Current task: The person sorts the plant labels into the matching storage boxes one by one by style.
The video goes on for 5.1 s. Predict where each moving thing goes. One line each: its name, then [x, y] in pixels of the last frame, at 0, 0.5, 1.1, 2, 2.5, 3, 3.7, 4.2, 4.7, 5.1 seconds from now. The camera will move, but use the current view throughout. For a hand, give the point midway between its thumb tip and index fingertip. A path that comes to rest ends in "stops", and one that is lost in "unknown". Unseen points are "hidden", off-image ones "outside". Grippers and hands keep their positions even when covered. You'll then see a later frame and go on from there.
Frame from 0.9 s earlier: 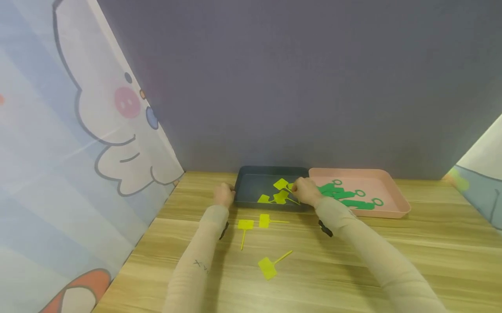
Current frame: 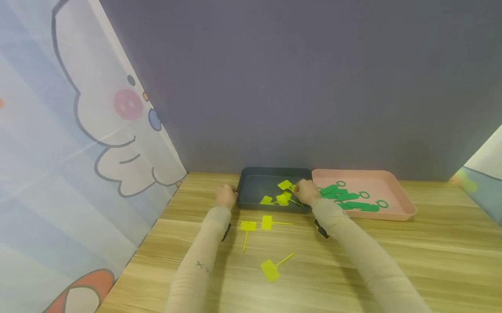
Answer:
right hand: [297, 195] [297, 198] [297, 197] [296, 197] [294, 195] [293, 195] [285, 221] [287, 246] [287, 261] [289, 264]

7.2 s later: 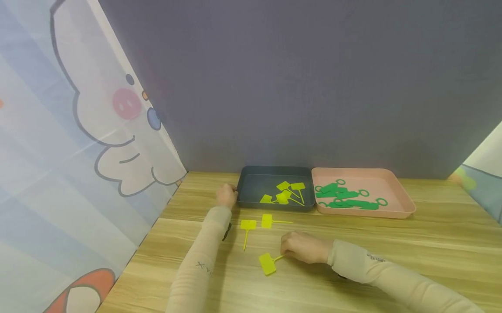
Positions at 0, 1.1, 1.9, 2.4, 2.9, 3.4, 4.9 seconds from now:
yellow T-shaped plant label: [272, 262] [271, 222] [270, 203] [272, 194] [274, 191] stops
right hand: [286, 263] [284, 224] [283, 207] [285, 198] stops

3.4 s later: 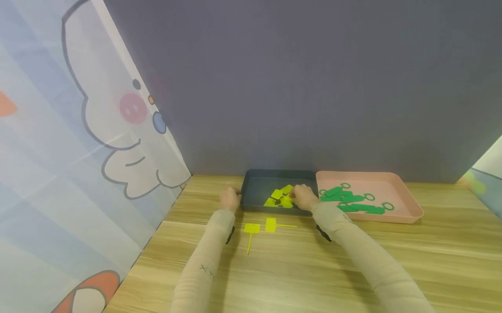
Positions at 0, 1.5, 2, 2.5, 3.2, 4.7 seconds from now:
right hand: [292, 200] [291, 202] [287, 200] [287, 198] [286, 199] [291, 229]

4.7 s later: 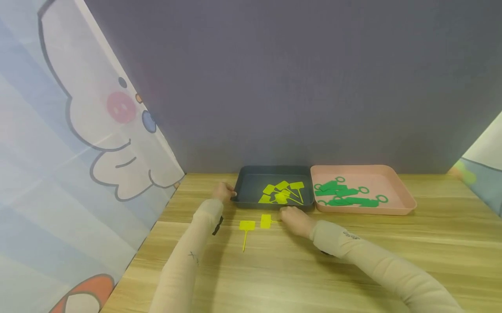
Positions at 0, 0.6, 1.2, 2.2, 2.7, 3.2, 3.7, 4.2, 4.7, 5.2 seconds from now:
yellow T-shaped plant label: [269, 222] [269, 222] [271, 223] [265, 207] [263, 197] [262, 193] [260, 195] [257, 196] stops
right hand: [286, 225] [287, 226] [285, 226] [280, 214] [276, 205] [276, 201] [275, 202] [269, 201] stops

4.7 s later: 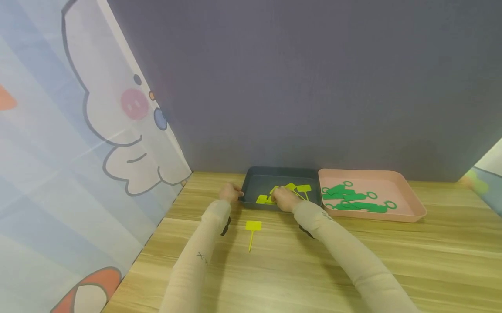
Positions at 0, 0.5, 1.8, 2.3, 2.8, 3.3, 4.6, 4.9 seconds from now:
right hand: [274, 203] [275, 204] [273, 201] [254, 236] [246, 251] [254, 249] [264, 248] [267, 245]

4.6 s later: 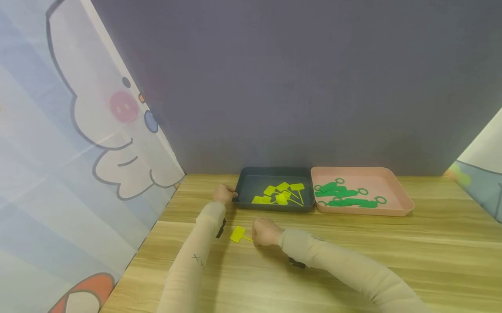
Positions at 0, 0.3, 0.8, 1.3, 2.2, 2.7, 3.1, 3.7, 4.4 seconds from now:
yellow T-shaped plant label: [240, 235] [241, 235] [245, 230] [253, 220] [261, 193] [264, 188] [261, 189] [260, 190] [261, 193]
right hand: [259, 247] [261, 245] [265, 241] [268, 229] [279, 204] [281, 198] [278, 197] [275, 199] [275, 202]

